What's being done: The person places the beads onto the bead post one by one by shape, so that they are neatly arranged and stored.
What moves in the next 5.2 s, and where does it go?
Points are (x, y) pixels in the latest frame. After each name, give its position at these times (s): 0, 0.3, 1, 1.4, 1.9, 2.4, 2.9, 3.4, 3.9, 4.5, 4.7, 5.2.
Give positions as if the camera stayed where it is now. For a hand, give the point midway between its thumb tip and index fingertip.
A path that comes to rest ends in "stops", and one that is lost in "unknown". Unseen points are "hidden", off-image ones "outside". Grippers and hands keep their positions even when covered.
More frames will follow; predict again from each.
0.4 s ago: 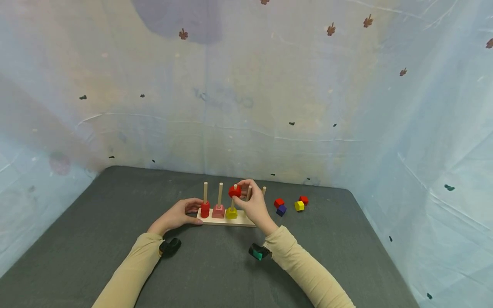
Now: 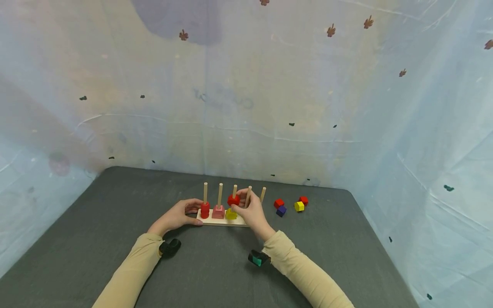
yellow hexagonal bead: (299, 206) (299, 206) (299, 206) (299, 206) (299, 206) (299, 206) (299, 206) (300, 205) (299, 210) (299, 213) (297, 209) (291, 190)
right hand: (230, 201) (230, 206) (233, 206) (238, 209) (253, 218) (288, 205) (298, 203) (294, 204) (295, 210) (296, 212) (294, 208) (287, 191)

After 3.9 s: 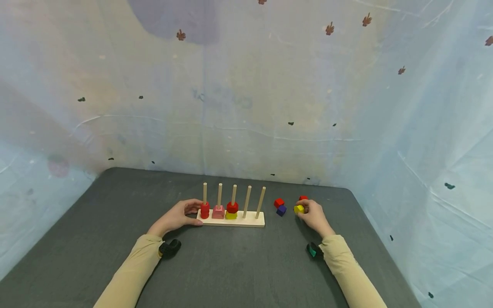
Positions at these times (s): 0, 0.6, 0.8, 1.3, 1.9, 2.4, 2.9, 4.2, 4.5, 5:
yellow hexagonal bead: (299, 210) (298, 212) (297, 208) (291, 190) (262, 175) (242, 181) (235, 182) (234, 191) (234, 195) (233, 200)
right hand: (295, 210) (296, 212) (294, 208) (287, 191) (259, 176) (239, 180) (231, 183) (232, 192) (231, 195) (231, 200)

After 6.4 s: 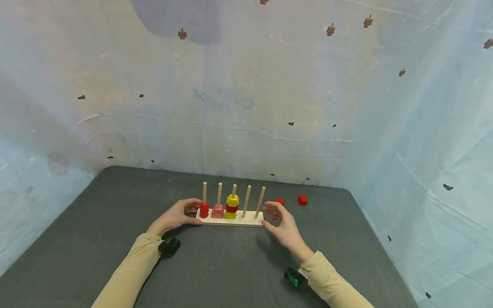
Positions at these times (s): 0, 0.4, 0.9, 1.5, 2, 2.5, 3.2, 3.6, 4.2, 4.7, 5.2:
purple square bead: (281, 210) (281, 210) (281, 210) (281, 210) (280, 212) (280, 206) (278, 180) (263, 180) (253, 183) (250, 186) (247, 199)
right hand: (260, 213) (274, 208) (279, 208) (278, 211) (276, 213) (278, 206) (274, 181) (259, 181) (248, 184) (246, 186) (244, 198)

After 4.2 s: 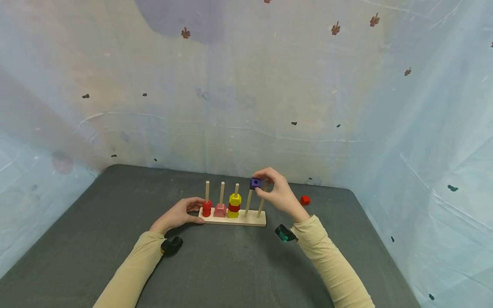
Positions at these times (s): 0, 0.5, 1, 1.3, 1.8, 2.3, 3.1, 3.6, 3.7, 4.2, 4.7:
purple square bead: (256, 183) (252, 186) (250, 198) (248, 206) (247, 214) stops
right hand: (251, 184) (249, 185) (247, 197) (245, 206) (244, 213) (249, 210) (275, 197) (277, 199) (276, 199) (276, 200) (276, 205)

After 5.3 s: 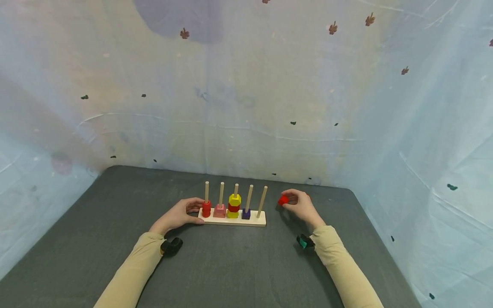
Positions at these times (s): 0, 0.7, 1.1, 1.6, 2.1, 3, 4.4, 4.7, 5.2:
red square bead: (283, 200) (277, 178) (266, 176) (255, 180) (250, 180) (251, 188) (247, 209) stops
right hand: (280, 200) (275, 181) (264, 178) (251, 181) (247, 182) (247, 190) (258, 205) (282, 196) (301, 195)

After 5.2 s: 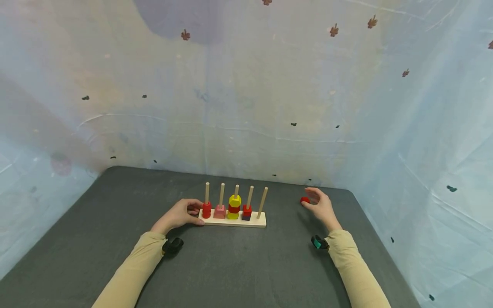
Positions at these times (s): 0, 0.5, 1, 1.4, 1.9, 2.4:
red square bead: (304, 201) (305, 201) (301, 205) (299, 209) (298, 206) (290, 183)
right hand: (301, 197) (301, 199) (296, 203) (295, 207) (294, 206) (288, 185)

